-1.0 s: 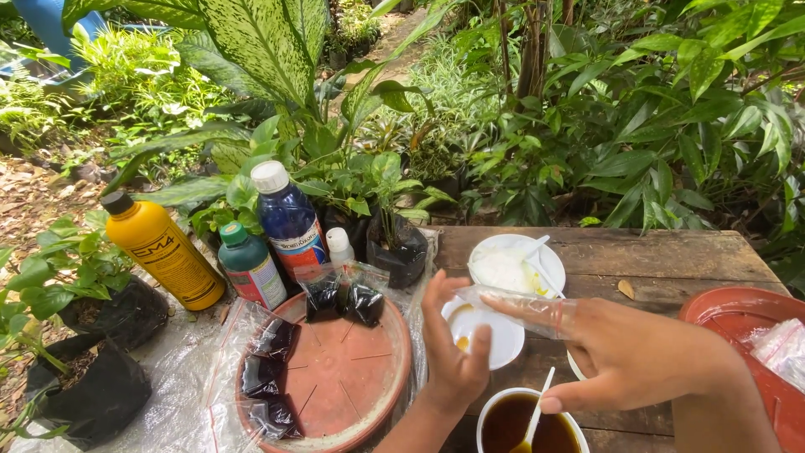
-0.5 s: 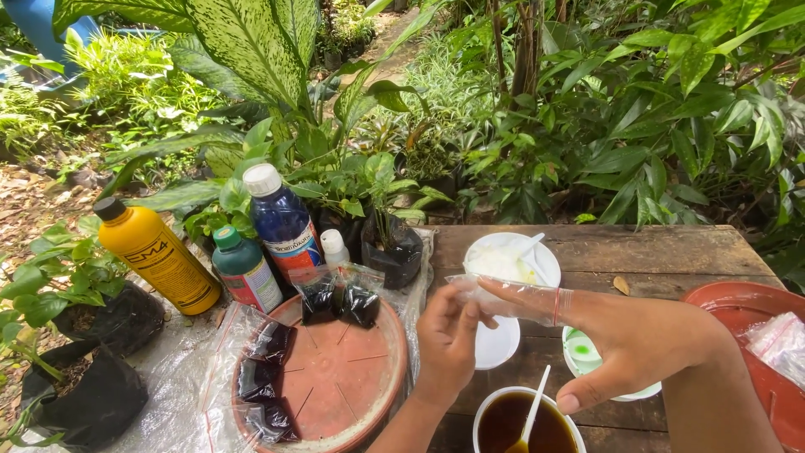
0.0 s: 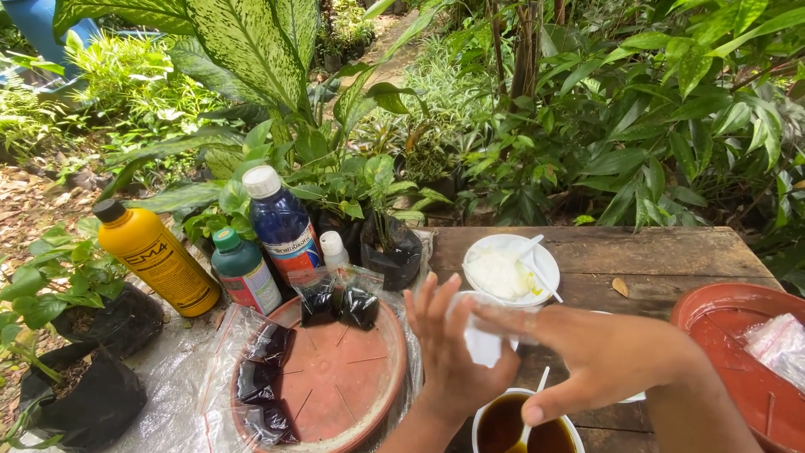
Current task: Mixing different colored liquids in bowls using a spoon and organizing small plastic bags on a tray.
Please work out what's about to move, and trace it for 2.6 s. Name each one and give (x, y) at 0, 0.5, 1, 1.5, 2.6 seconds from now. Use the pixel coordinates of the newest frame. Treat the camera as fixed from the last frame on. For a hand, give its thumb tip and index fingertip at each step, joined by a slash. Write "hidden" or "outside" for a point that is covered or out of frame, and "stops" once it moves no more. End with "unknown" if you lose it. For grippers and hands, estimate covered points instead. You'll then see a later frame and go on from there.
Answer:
small clear plastic zip bag: (501, 322) (487, 344) (484, 346) (480, 344) (475, 333)
left hand: (501, 334)/(470, 300) (505, 342)/(490, 327) (485, 332)/(483, 336) (485, 336)/(483, 339) (502, 334)/(470, 319)
right hand: (521, 418)/(475, 306) (477, 432)/(501, 384) (466, 439)/(509, 390) (468, 448)/(479, 373) outside/(467, 360)

